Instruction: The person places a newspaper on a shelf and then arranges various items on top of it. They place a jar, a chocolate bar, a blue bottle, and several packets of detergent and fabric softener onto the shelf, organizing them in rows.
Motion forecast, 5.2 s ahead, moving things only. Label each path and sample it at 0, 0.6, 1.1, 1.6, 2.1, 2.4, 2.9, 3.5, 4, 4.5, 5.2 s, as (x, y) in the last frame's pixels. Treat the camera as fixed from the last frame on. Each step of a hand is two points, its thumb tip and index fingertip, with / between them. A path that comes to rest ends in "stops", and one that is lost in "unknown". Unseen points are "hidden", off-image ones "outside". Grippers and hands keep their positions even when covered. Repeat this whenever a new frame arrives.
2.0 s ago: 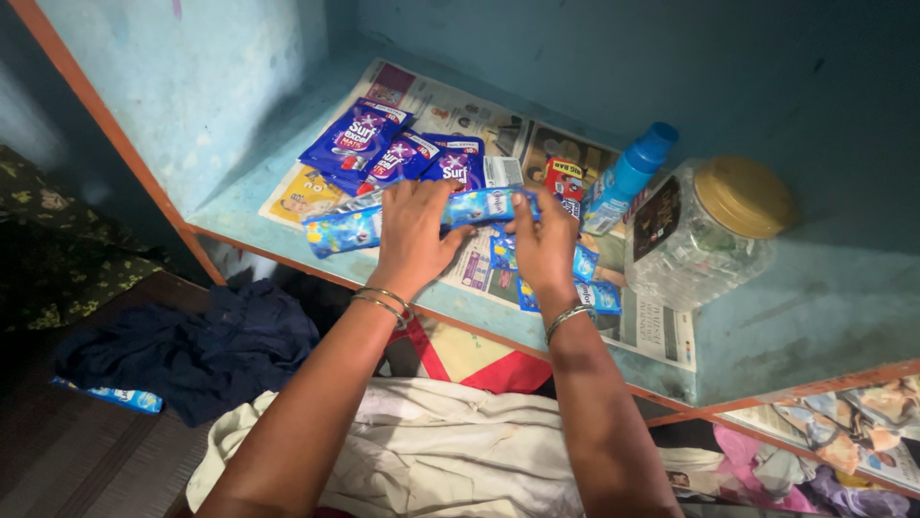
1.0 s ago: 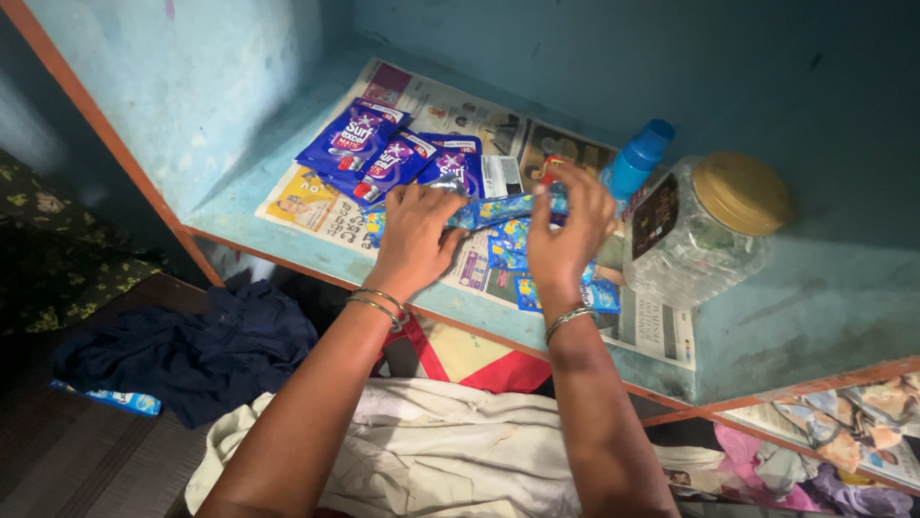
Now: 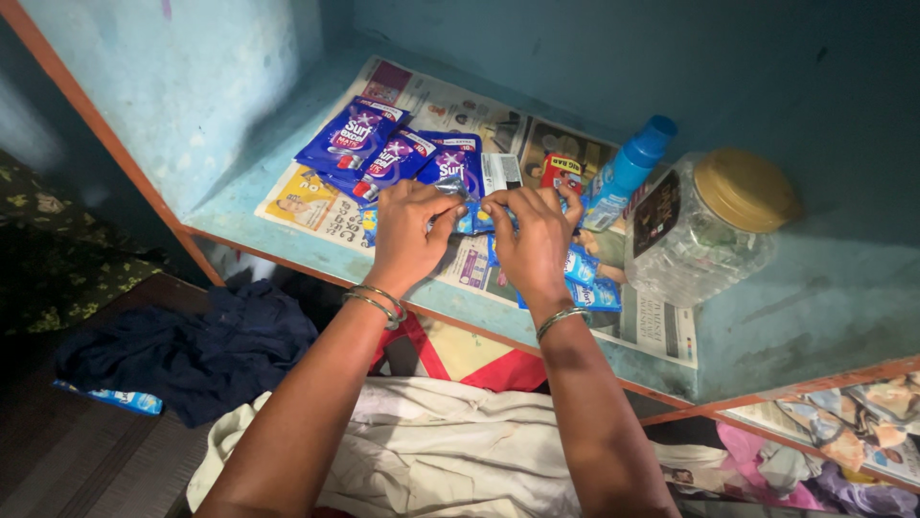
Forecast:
strip of blue Comfort sachets: (471, 217) (472, 217) (473, 210) (473, 210) (473, 205) (470, 198) (474, 212) (394, 217) (487, 233) (488, 231) (491, 217)
left hand: (462, 212)/(461, 204) (461, 210)/(460, 205) (442, 196)/(444, 187) (441, 193)/(440, 187) (431, 187)/(427, 180) (428, 183)/(422, 177) (476, 226)/(474, 191) (453, 215)/(453, 203) (446, 213)/(454, 199) (435, 208)/(444, 205) (440, 197)/(446, 194)
right hand: (490, 203)/(489, 205) (490, 202)/(491, 203) (516, 196)/(516, 195) (496, 204)/(506, 194) (522, 189)/(530, 191) (546, 181)/(548, 188) (523, 190)/(527, 189) (503, 203)/(498, 168) (480, 220)/(489, 184) (483, 219)/(492, 186) (507, 202)/(513, 184)

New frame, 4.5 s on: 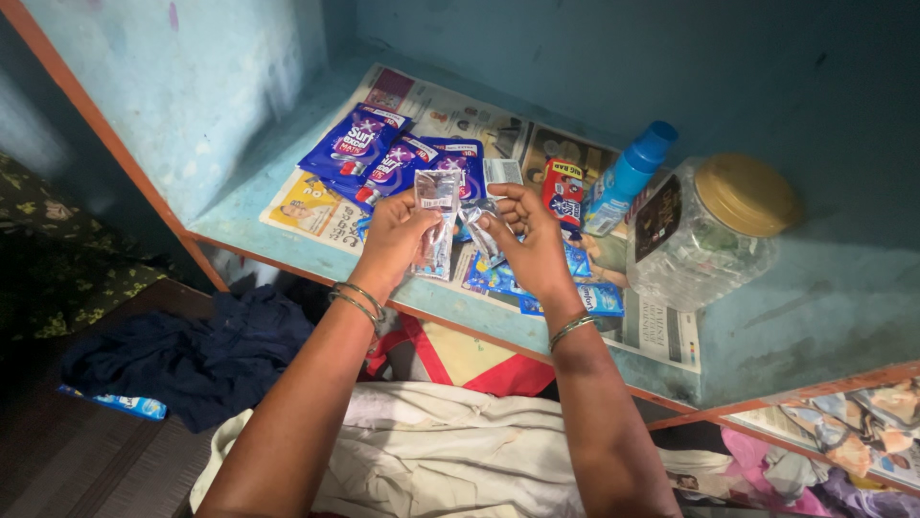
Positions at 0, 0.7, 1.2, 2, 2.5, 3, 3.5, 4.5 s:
strip of blue Comfort sachets: (482, 235) (484, 221) (454, 217) (454, 217) (454, 217) (454, 217) (465, 228) (462, 223)
single blue Comfort sachet: (436, 223) (432, 216) (444, 210) (476, 212) (472, 211) (533, 174) (533, 185) (514, 292)
left hand: (434, 213)/(443, 209) (438, 202)/(444, 199) (445, 206)/(457, 200) (452, 220)/(456, 208) (451, 214)/(449, 210) (454, 217)/(451, 202) (462, 243)/(464, 201) (455, 241)/(453, 187)
right hand: (482, 223)/(489, 190) (505, 206)/(511, 188) (442, 256)/(460, 200) (476, 222)/(466, 215) (474, 224)/(464, 221) (543, 186)/(547, 172) (555, 192)/(557, 186) (504, 217)/(491, 203)

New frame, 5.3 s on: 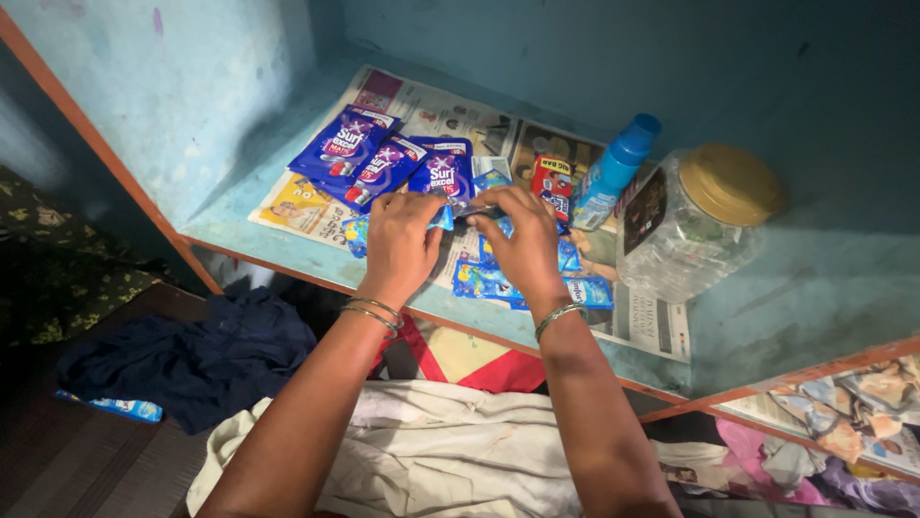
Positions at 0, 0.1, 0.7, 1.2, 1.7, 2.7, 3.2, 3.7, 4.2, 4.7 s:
strip of blue Comfort sachets: (446, 216) (445, 216) (432, 211) (396, 194) (378, 196) (445, 213) (424, 219) (409, 218) (430, 194) (426, 190)
single blue Comfort sachet: hidden hidden (495, 205) (512, 218) (507, 216) (495, 245) stops
left hand: (439, 229)/(444, 201) (439, 227)/(444, 198) (434, 218)/(437, 197) (418, 201)/(401, 181) (409, 200)/(400, 186) (447, 203)/(425, 197) (367, 170)/(385, 192) (341, 168)/(361, 164) (430, 211)/(404, 171) (391, 179)/(379, 167)
right hand: (473, 219)/(479, 202) (475, 215)/(478, 209) (490, 201)/(496, 197) (526, 188)/(519, 189) (526, 185)/(535, 164) (500, 194)/(505, 195) (533, 182)/(548, 185) (488, 214)/(485, 190) (519, 191)/(532, 190) (522, 187)/(533, 191)

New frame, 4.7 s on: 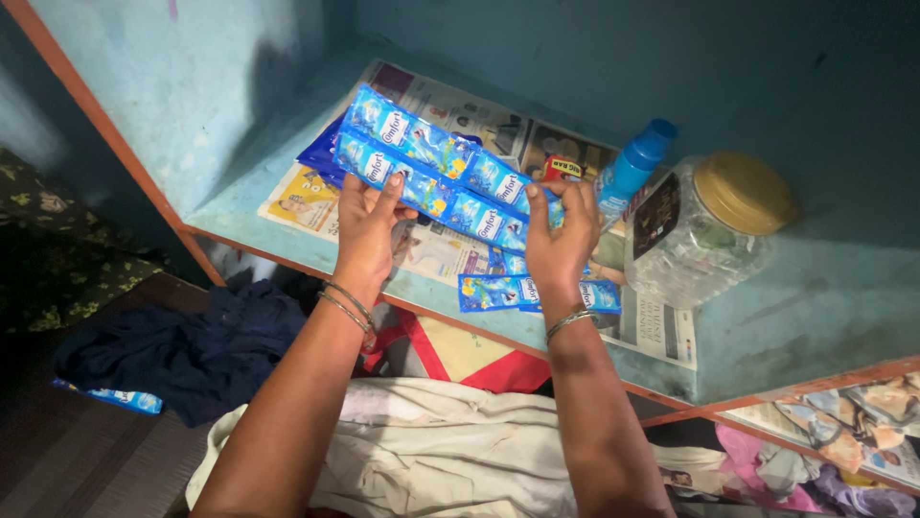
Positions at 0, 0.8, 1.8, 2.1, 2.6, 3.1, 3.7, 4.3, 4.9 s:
strip of blue Comfort sachets: (453, 184) (449, 199) (462, 186) (454, 198) (466, 219) (477, 169) (469, 205) (467, 204) (467, 213)
left hand: (401, 177)/(389, 166) (457, 239)/(444, 183) (443, 221)/(434, 181) (442, 216)/(438, 187) (454, 234)/(460, 225) (442, 208)/(467, 175) (457, 218)/(462, 204) (457, 219)/(463, 184) (445, 200)/(449, 185)
right hand: (531, 190)/(542, 193) (473, 223)/(477, 211) (513, 198)/(521, 197) (499, 204)/(510, 194) (485, 212)/(494, 201) (510, 192)/(516, 178) (495, 185)/(487, 184) (480, 199)/(478, 183) (478, 195)/(479, 192)

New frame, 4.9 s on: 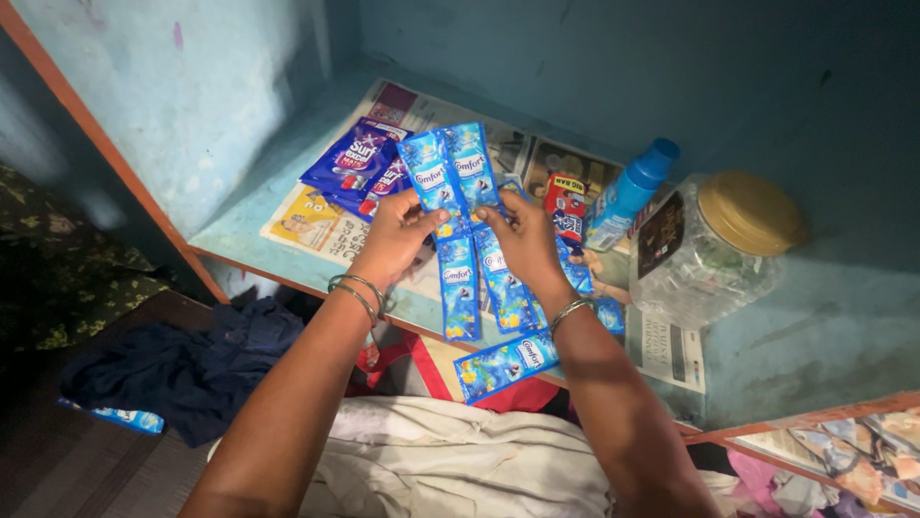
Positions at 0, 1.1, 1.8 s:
single blue Comfort sachet: (516, 361) (385, 177) (379, 207)
left hand: (446, 217)/(451, 202) (364, 217)/(369, 170) (456, 219)/(457, 200)

